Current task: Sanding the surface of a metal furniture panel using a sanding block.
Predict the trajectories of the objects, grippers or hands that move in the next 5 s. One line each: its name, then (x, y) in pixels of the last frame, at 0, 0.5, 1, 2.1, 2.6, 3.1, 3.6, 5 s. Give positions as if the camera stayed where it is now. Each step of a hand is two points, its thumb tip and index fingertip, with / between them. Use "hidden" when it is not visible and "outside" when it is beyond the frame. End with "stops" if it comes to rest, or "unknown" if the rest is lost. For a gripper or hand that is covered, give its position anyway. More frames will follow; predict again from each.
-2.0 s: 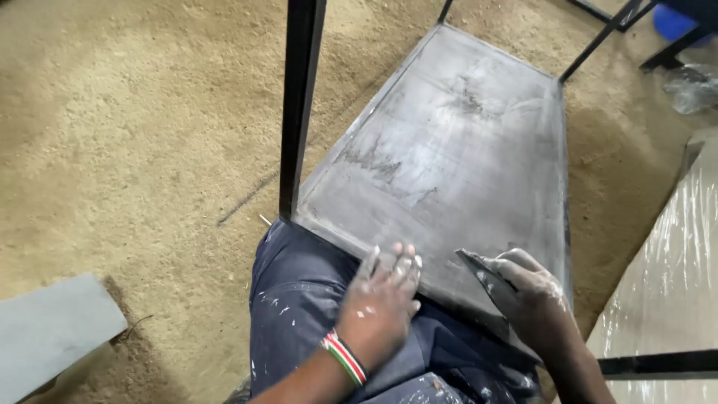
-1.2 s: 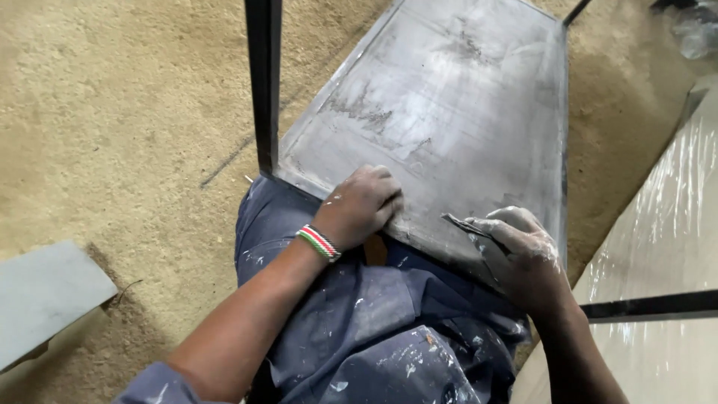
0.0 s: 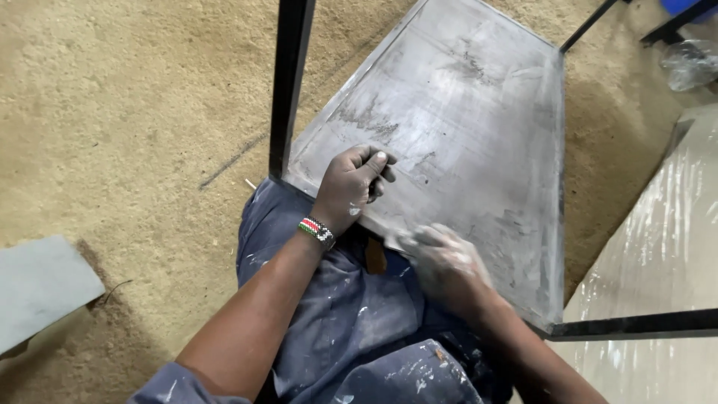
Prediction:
black metal frame with grey panel: (454, 135) (447, 125) (449, 144) (457, 139) (443, 129) (420, 108) (421, 105) (429, 87)
dark folded sandpaper: (415, 249) (431, 248) (461, 213) (405, 209) (384, 199) (305, 136) (304, 144) (315, 122)
left hand: (381, 152)/(393, 161) (371, 150)/(380, 163) (372, 236)/(332, 199) (358, 235)/(358, 223) (285, 178)/(274, 157) (279, 151)/(266, 138) (280, 153)/(275, 134) (289, 139)/(282, 124)
right hand: (409, 257)/(412, 256) (436, 258)/(431, 255) (460, 218)/(454, 209) (404, 223)/(404, 200) (378, 211)/(390, 207) (298, 142)/(303, 137) (301, 155)/(307, 149) (305, 130)/(308, 127)

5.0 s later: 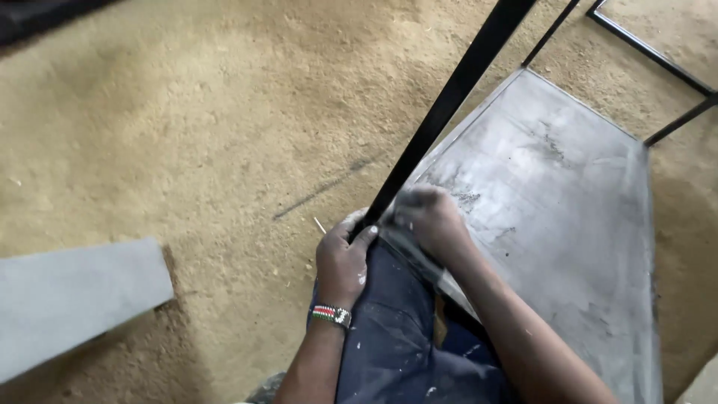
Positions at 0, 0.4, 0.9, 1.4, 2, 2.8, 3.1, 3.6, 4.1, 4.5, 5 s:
black metal frame with grey panel: (530, 202) (525, 210) (528, 200) (523, 203) (518, 210) (511, 210) (510, 201) (511, 208) (519, 205) (518, 205) (514, 197)
dark folded sandpaper: (402, 211) (399, 209) (394, 209) (400, 199) (393, 220) (399, 218) (424, 235) (403, 227) (407, 202) (401, 210) (450, 257)
left hand: (377, 226)/(372, 209) (371, 227)/(368, 209) (371, 224)/(363, 209) (369, 223)/(363, 208) (369, 227)/(364, 209) (367, 228)/(363, 211) stops
right hand: (391, 218)/(393, 214) (397, 209)/(401, 198) (386, 220)/(391, 209) (388, 208)/(399, 206) (387, 229)/(389, 219) (393, 231)/(401, 222) (422, 246)/(428, 238) (403, 238)/(410, 223) (393, 207)/(396, 202) (404, 214)/(399, 209) (445, 275)/(446, 248)

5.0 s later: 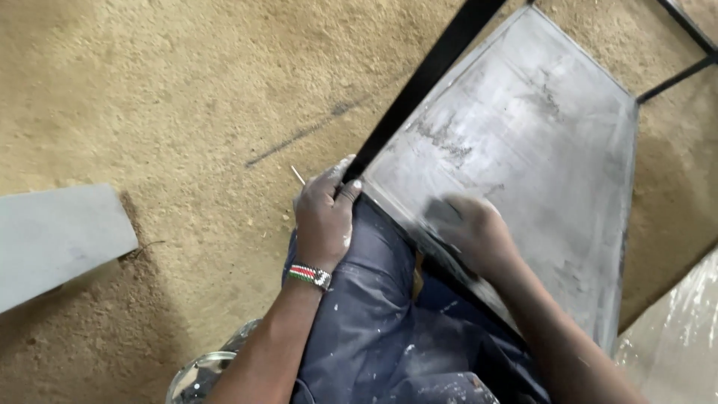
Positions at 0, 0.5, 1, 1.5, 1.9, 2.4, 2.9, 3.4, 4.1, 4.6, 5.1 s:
black metal frame with grey panel: (518, 157) (521, 162) (521, 169) (528, 171) (527, 173) (525, 177) (526, 176) stops
dark folded sandpaper: (440, 215) (393, 180) (387, 169) (361, 208) (372, 201) (410, 161) (414, 180) (384, 170) (400, 158) stops
left hand: (359, 184)/(353, 162) (356, 185)/(351, 166) (347, 178)/(348, 162) (329, 171)/(337, 161) (341, 175)/(349, 166) (334, 173)/(346, 158) (356, 181)/(353, 162) (358, 183)/(355, 165) (365, 182)/(362, 163) stops
right hand: (433, 233)/(437, 206) (385, 190)/(387, 169) (378, 181)/(375, 174) (374, 222)/(369, 219) (404, 211)/(382, 212) (416, 182)/(401, 170) (424, 182)/(415, 166) (375, 181)/(379, 176) (385, 167)/(391, 164) (381, 168)/(391, 168) (381, 173)/(391, 176)

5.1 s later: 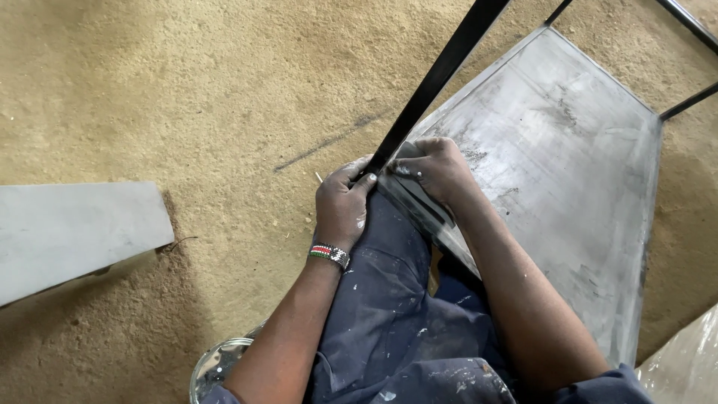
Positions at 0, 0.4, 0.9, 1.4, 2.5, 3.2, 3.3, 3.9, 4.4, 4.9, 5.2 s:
black metal frame with grey panel: (541, 168) (540, 167) (542, 172) (551, 177) (534, 176) (534, 179) (542, 175) (558, 142) (572, 75) (586, 62) outside
dark folded sandpaper: (406, 157) (402, 164) (409, 162) (418, 178) (399, 193) (426, 212) (427, 215) (408, 170) (521, 134) (656, 131) (624, 163)
left hand: (374, 178)/(373, 159) (373, 178)/(373, 158) (374, 181)/(373, 163) (382, 182)/(374, 167) (377, 187)/(372, 169) (380, 190)/(371, 177) (385, 204)/(375, 188) (405, 205)/(448, 203) (427, 174)/(456, 196) (485, 191)/(456, 191) (467, 122)/(474, 168)
right hand: (393, 171)/(402, 174) (390, 175)/(393, 171) (398, 169)/(403, 166) (422, 176)/(415, 163) (400, 202)/(393, 182) (426, 221)/(415, 206) (440, 222)/(427, 206) (412, 181)/(395, 164) (532, 143)/(522, 131) (684, 145)/(640, 132) (645, 149)/(608, 143)

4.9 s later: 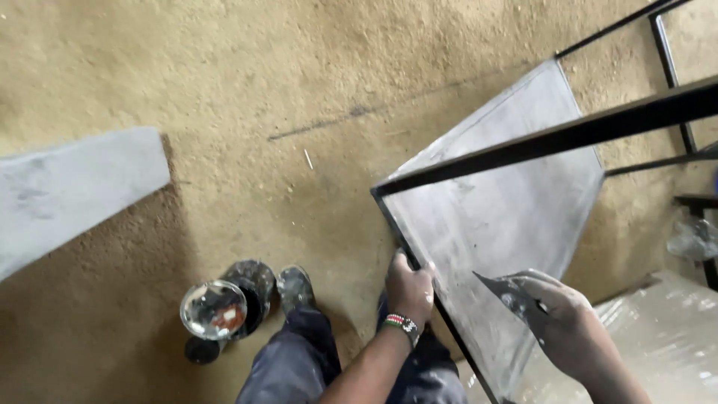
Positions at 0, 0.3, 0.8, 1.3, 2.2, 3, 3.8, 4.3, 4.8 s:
black metal frame with grey panel: (505, 208) (522, 184) (538, 151) (531, 171) (540, 180) (547, 185) (525, 185) (532, 199) (518, 191)
dark folded sandpaper: (505, 294) (497, 286) (485, 246) (485, 253) (451, 225) (477, 287) (463, 272) (519, 302) (470, 162)
left hand: (427, 267)/(410, 255) (427, 232)/(424, 260) (413, 187)/(419, 189) (419, 210)/(427, 214) (417, 215)/(419, 211) (422, 208)/(424, 219) (406, 222)/(413, 226) (427, 218)/(418, 232) (399, 228)/(401, 229)
right hand: (511, 306)/(499, 291) (507, 284)/(495, 270) (470, 253)/(476, 249) (478, 262)/(483, 254) (458, 236)/(445, 215) (486, 304)/(482, 287) (464, 283)/(455, 260) (516, 305)/(507, 284) (435, 238)/(430, 214)

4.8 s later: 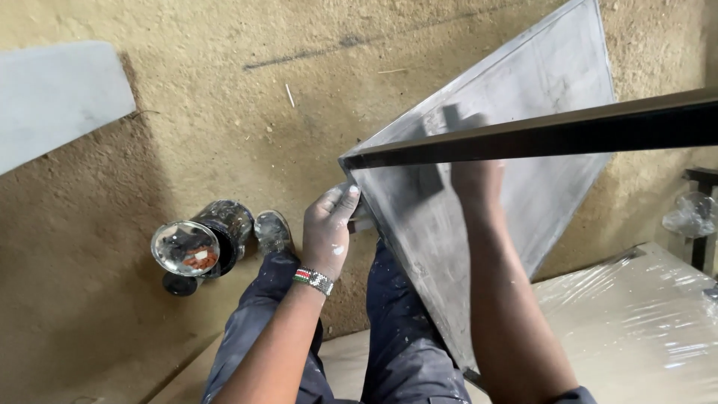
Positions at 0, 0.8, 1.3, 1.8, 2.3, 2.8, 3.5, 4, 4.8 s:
black metal frame with grey panel: (499, 168) (491, 164) (499, 164) (496, 151) (487, 144) (487, 151) (492, 157) (492, 179) (501, 160)
dark folded sandpaper: (458, 118) (396, 173) (394, 180) (392, 178) (398, 157) (395, 163) (382, 175) (399, 208) (442, 262)
left hand: (353, 184)/(358, 184) (344, 179)/(350, 178) (349, 171)/(341, 155) (350, 164)/(336, 135) (360, 164)/(343, 132) (359, 167)/(348, 138) (352, 173)/(344, 145) (349, 182)/(353, 172) (388, 191)/(388, 205)
right hand: (394, 200)/(396, 171) (408, 180)/(400, 161) (389, 191)/(393, 163) (392, 178)/(392, 169) (390, 156)/(395, 153) (393, 157)/(404, 155) (371, 168)/(371, 172) (390, 217)/(381, 207) (437, 257)/(436, 248)

